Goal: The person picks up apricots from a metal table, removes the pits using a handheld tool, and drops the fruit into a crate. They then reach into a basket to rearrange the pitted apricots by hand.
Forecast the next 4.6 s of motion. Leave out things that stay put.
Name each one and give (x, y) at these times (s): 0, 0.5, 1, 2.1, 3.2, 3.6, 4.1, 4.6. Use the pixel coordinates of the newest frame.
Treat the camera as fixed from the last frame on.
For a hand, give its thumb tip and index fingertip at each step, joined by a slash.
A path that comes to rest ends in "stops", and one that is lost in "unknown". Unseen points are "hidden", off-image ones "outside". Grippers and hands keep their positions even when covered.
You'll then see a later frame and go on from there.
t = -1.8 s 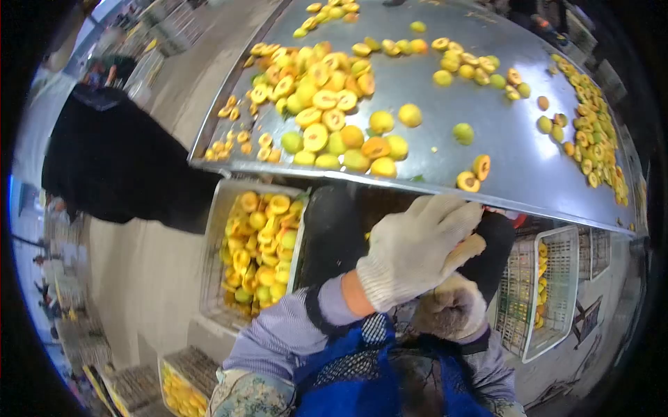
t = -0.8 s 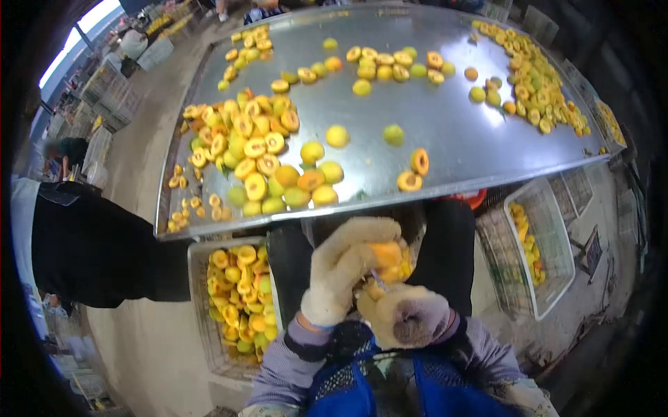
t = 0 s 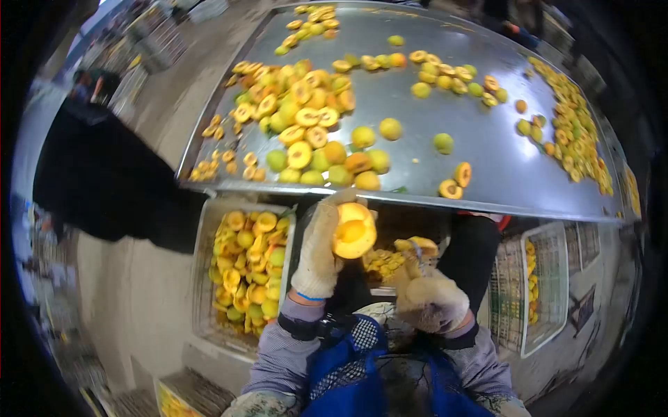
metal loop pitting tool: (414, 253) (401, 193) (409, 181) (408, 182) (406, 178) (408, 180) (400, 182) (404, 187)
apricot pit with flesh: (420, 246) (405, 184) (415, 174) (412, 170) (414, 172) (416, 174) (410, 176) (411, 180)
heap of pitted apricot halves: (248, 269) (241, 265) (247, 267) (248, 275) (231, 261) (238, 261) (242, 260) (242, 253)
left hand: (327, 205)/(351, 195) (242, 273)/(238, 270) (249, 274)/(241, 269) (275, 328)/(268, 325) (254, 227)/(239, 220) (267, 257)/(261, 255) (236, 228)/(221, 223) (252, 237)/(243, 229)
right hand: (406, 293)/(408, 296) (389, 203)/(393, 207) (401, 192)/(401, 197) (403, 192)/(403, 195) (402, 193)/(400, 197) (400, 197)/(402, 201) (393, 192)/(397, 200) (393, 198)/(397, 200)

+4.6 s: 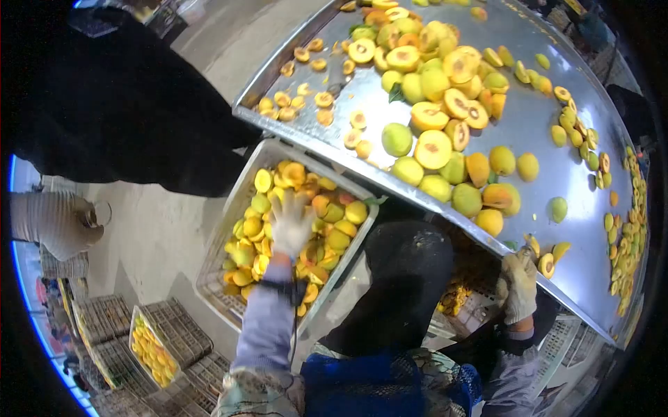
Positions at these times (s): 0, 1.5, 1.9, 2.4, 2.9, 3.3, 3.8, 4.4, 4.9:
metal loop pitting tool: (525, 251) (505, 295) (547, 306) (549, 310) (553, 340) (547, 342) (547, 357) (552, 373) (560, 387)
yellow-green apricot half: (528, 167) (528, 167) (536, 179) (558, 281) (565, 322) (553, 320) (566, 341) (567, 352) (576, 371)
apricot pit with flesh: (532, 245) (548, 260) (548, 198) stops
heap of pitted apricot halves: (295, 231) (313, 247) stops
left hand: (315, 212)/(305, 197) (554, 241)/(555, 227) (543, 192)/(547, 170) (584, 258)/(575, 264) (593, 315)/(584, 297) (580, 324)/(575, 289) (585, 352)/(589, 309) (578, 356)/(594, 336) (589, 371)/(605, 354)
right hand: (509, 257)/(511, 260) (497, 309)/(492, 310) (537, 320)/(530, 321) (541, 332)/(536, 328) (545, 360)/(542, 344) (537, 363)/(533, 351) (534, 377)/(538, 363) (535, 392)/(526, 397) (548, 399)/(536, 414)

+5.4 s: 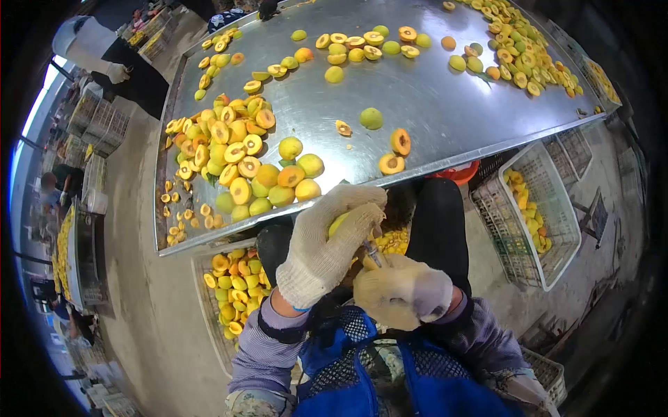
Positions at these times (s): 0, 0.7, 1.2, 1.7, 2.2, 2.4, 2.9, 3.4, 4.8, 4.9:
metal loop pitting tool: (374, 254) (385, 256) (377, 249) (392, 267) (389, 256) (390, 265) (390, 278) (374, 273) (378, 242) (378, 240)
yellow-green apricot half: (344, 226) (371, 223) (382, 223) (386, 234) (398, 229) (401, 240) (397, 252) (368, 246) (400, 192) (381, 189)
left hand: (373, 226)/(377, 206) (390, 231)/(390, 202) (374, 197)/(393, 202) (397, 236)/(401, 213) (385, 216)/(404, 211) (389, 228)/(397, 221) (385, 248)/(403, 235) (335, 220)/(370, 220) (398, 201)/(397, 177) (387, 200)/(383, 181)
right hand: (364, 282)/(366, 296) (383, 274)/(369, 273) (366, 275)/(371, 291) (382, 292)/(370, 298) (381, 273)/(388, 282) (386, 286)/(387, 294) (411, 281)/(379, 289) (400, 293)/(368, 292) (370, 250)/(378, 251) (368, 250)/(380, 247)

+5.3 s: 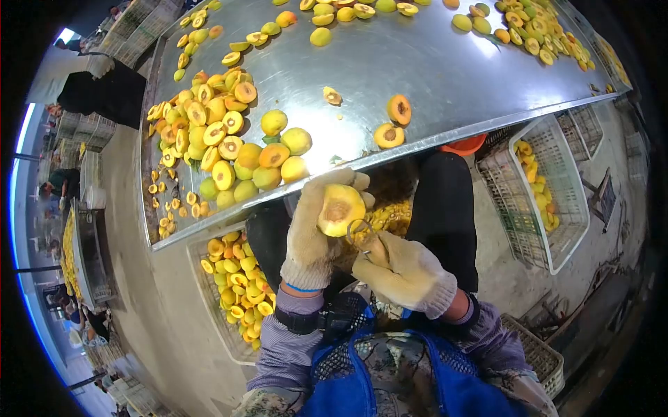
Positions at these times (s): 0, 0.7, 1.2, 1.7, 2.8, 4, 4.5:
metal loop pitting tool: (365, 240) (379, 268) (394, 280) (360, 308) (391, 241) (367, 243) (352, 228)
yellow-green apricot half: (340, 211) (370, 234) (369, 239) (368, 243) hidden hidden hidden
yellow apricot half: (389, 136) (389, 136) (389, 136) (389, 136) (377, 122) (340, 150) (315, 205)
left hand: (307, 183)/(346, 175) (358, 233)/(372, 195) (381, 257)/(393, 227) (336, 200)/(381, 204) (386, 139)/(369, 117) (353, 157)/(335, 145) (330, 197)/(321, 169)
right hand: (359, 270)/(367, 256) (366, 290)/(374, 297) (384, 303)/(368, 301) (397, 328)/(369, 338) (387, 259)/(390, 264) (361, 264)/(372, 269) (343, 247)/(356, 252)

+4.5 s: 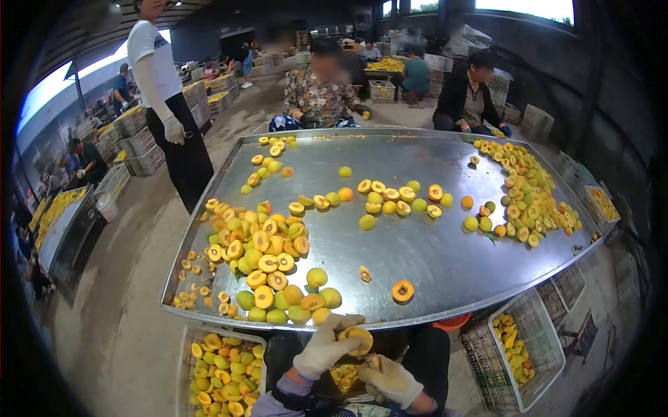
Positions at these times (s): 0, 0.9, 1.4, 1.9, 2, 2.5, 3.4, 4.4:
metal loop pitting tool: (367, 360) (364, 360) (375, 365) (365, 360) (360, 357) (373, 340) (352, 354) (363, 361)
yellow apricot half: (356, 340) (341, 352) (358, 356) (345, 339) (348, 342) (352, 342) (327, 337) (362, 347)
left hand: (362, 339)/(356, 322) (348, 355)/(345, 329) (368, 361)/(352, 340) (333, 324)/(347, 314) (326, 324)/(347, 316) (344, 333)/(349, 328) (314, 329)/(329, 313) (361, 339)/(371, 326)
right hand: (359, 369)/(365, 375) (352, 367)/(352, 366) (366, 371)/(369, 363) (355, 374)/(361, 377) (354, 375)/(361, 377) (361, 356)/(357, 351) (343, 372)/(348, 372) (354, 380)/(357, 386)

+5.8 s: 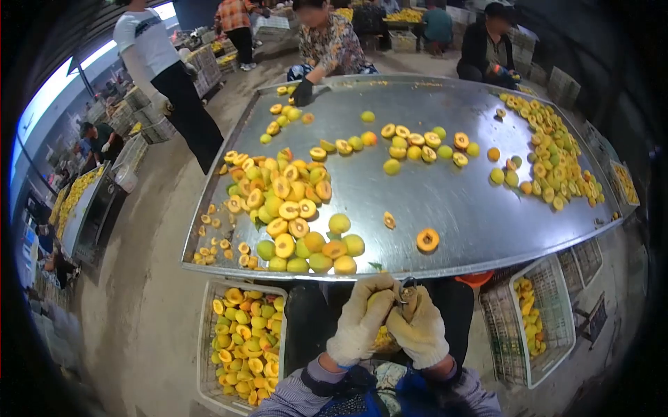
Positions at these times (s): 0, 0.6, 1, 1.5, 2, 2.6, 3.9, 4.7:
metal loop pitting tool: (406, 294) (423, 292) (408, 290) (403, 295) (396, 283) (395, 259) stops
yellow apricot half: hidden (373, 290) (289, 261) (381, 299) (356, 271) (336, 249) hidden (333, 249)
left hand: (385, 297)/(388, 285) (378, 284)/(368, 257) (259, 238)/(245, 204) (372, 292)/(378, 277) (361, 272)/(363, 263) (337, 247)/(331, 243) stops
right hand: (390, 310)/(402, 299) (402, 307)/(407, 301) (392, 308)/(392, 299) (384, 312)/(390, 296) (381, 298)/(384, 299) (385, 268)/(388, 272) stops

